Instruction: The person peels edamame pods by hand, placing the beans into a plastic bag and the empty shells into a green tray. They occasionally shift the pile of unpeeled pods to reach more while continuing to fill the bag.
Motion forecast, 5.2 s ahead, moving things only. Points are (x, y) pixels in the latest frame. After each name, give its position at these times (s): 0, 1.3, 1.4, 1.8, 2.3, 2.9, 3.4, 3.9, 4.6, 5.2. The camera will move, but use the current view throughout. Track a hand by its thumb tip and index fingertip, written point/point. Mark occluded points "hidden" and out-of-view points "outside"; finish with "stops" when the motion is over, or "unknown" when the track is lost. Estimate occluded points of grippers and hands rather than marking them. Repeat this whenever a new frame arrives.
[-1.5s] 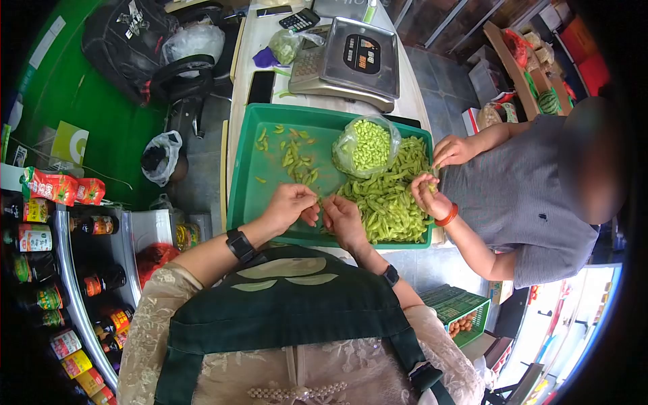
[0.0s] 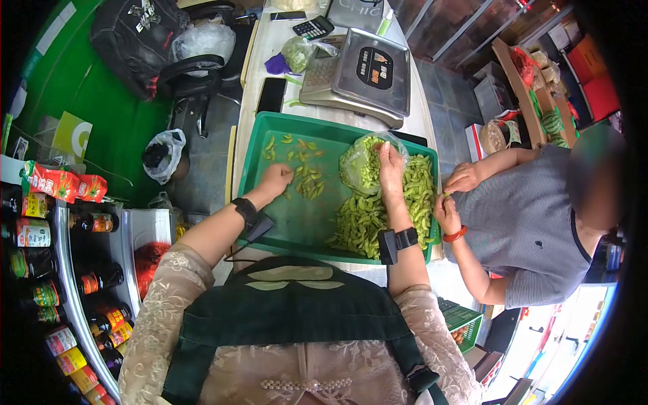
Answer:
green edamame pod: hidden (327, 209) (326, 209) (326, 217) (330, 219) (339, 227) (340, 235) (332, 231) hidden hidden
left hand: (293, 177)/(290, 175) (322, 212)/(324, 212) (322, 213)/(323, 214) (320, 217)/(322, 217) (326, 225)/(325, 227) (337, 232)/(335, 232) (328, 220)/(334, 225) (331, 226)/(331, 233) (333, 222)/(333, 237) (329, 222)/(325, 236)
right hand: (385, 144)/(379, 148) (330, 218)/(336, 206) (329, 220)/(335, 208) (330, 225)/(333, 215) (339, 217)/(334, 222) (344, 228)/(335, 225) (349, 233)/(342, 234) (352, 245)/(345, 239) (334, 231)/(335, 230) (334, 228)/(339, 232)

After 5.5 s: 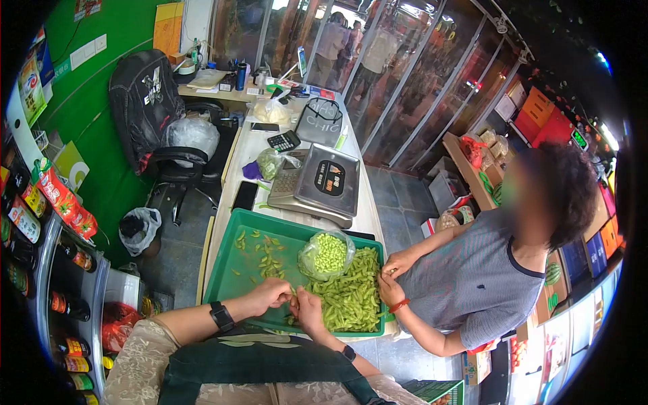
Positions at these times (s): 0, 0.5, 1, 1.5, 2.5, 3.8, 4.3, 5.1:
left hand: (289, 290)/(283, 297) (289, 288)/(289, 297) (293, 294)/(289, 297) (282, 284)/(286, 285) (286, 288)/(286, 292) (264, 275)/(263, 274) (260, 263)/(259, 260) (287, 285)/(289, 288)
right hand: (297, 289)/(293, 301) (295, 292)/(290, 306) (297, 297)/(292, 308) (299, 303)/(302, 301) (295, 298)/(301, 300) (307, 312)/(299, 312) (300, 302)/(294, 301) (294, 292)/(299, 294)

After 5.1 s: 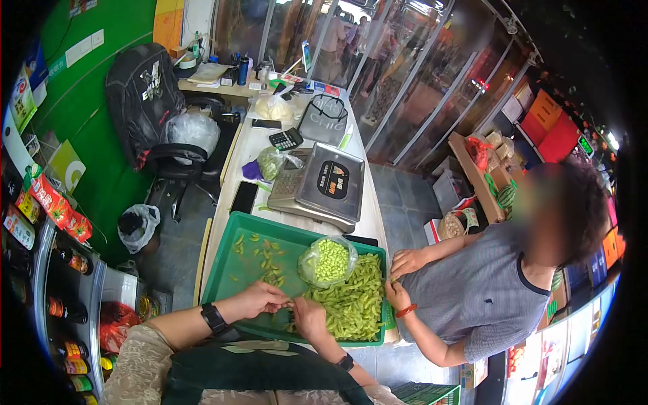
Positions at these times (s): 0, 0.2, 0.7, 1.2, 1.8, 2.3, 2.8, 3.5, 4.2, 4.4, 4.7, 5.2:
green edamame pod: (290, 303) (290, 304) (292, 305) (293, 304) (275, 311) hidden hidden hidden hidden hidden hidden hidden
left hand: (286, 298)/(288, 299) (285, 297)/(286, 301) (289, 298)/(288, 302) (291, 302)/(289, 305) (278, 306)/(273, 306) (269, 262)/(266, 260) (278, 273)/(276, 273) (292, 304)/(290, 311) (289, 304)/(286, 311) (291, 302)/(286, 310) (293, 302)/(289, 310) (293, 310)/(287, 319)
right hand: (293, 304)/(298, 306) (293, 306)/(298, 309) (293, 306)/(297, 310) (296, 306)/(299, 308) (295, 323)/(289, 323) (304, 310)/(301, 323) (298, 295)/(295, 299) (295, 310)/(300, 310) (294, 312)/(301, 315) (294, 311)/(302, 315) (302, 304)/(298, 315) (299, 305)/(291, 314)

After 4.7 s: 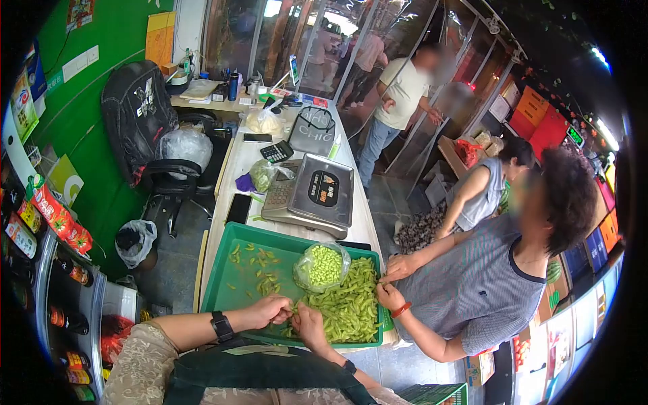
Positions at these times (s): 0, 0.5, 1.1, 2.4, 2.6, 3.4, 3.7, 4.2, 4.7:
green edamame pod: (294, 308) (291, 314) (284, 322) hidden hidden hidden hidden hidden hidden
green edamame pod: hidden hidden hidden (273, 310) (279, 309) (290, 317) stops
left hand: (289, 304)/(286, 311) (289, 312)/(284, 320) (281, 321)/(275, 323) (270, 308)/(270, 306) (272, 306)/(272, 305) (285, 315)/(286, 320) (285, 317)/(286, 321) (285, 312)/(284, 315) (282, 316)/(279, 321)
right hand: (298, 306)/(295, 317) (295, 307)/(288, 317) (290, 328)/(285, 326) (272, 315)/(278, 319) (282, 316)/(284, 320) (291, 322)/(296, 324) (291, 322)/(297, 324) (289, 315)/(288, 318) (292, 313)/(284, 326)

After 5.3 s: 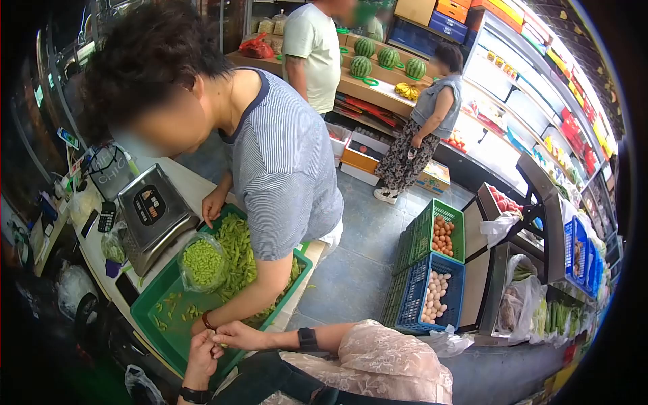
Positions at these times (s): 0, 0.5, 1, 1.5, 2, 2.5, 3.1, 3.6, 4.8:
green edamame pod: hidden hidden hidden hidden hidden hidden hidden (207, 326) (176, 362)
left hand: (214, 334)/(214, 338) (210, 333)/(213, 338) (205, 333)/(203, 339) (204, 331)/(207, 339) (194, 327)/(192, 326) (188, 320)/(184, 319) (198, 322)/(193, 319) (204, 329)/(205, 327) (169, 367)/(174, 365)
right hand: (214, 337)/(222, 345) (211, 334)/(217, 344) (216, 339)/(229, 350) (229, 336)/(228, 342) (229, 317)/(231, 331) (222, 317)/(224, 328) (214, 314)/(218, 316) (210, 329)/(215, 326) (181, 364)/(187, 364)

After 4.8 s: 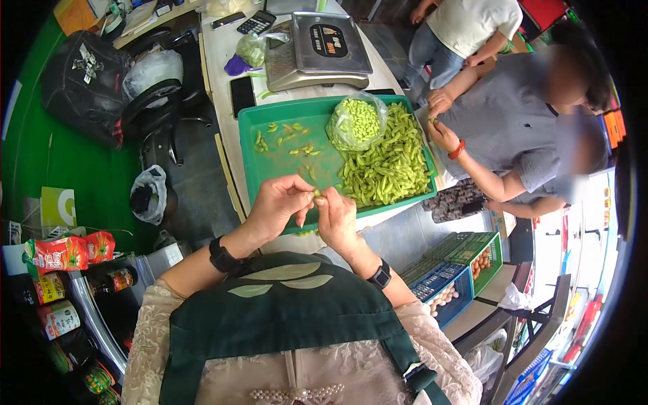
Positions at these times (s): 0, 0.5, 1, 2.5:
green edamame pod: (316, 193) (340, 189) (351, 190) hidden
left hand: (309, 194)/(314, 196) (333, 187)/(334, 189) (347, 191)/(344, 192) (319, 195)/(322, 187)
right hand: (316, 197)/(321, 202) (352, 182)/(345, 207) (357, 179)/(352, 200) (370, 105)/(364, 103)

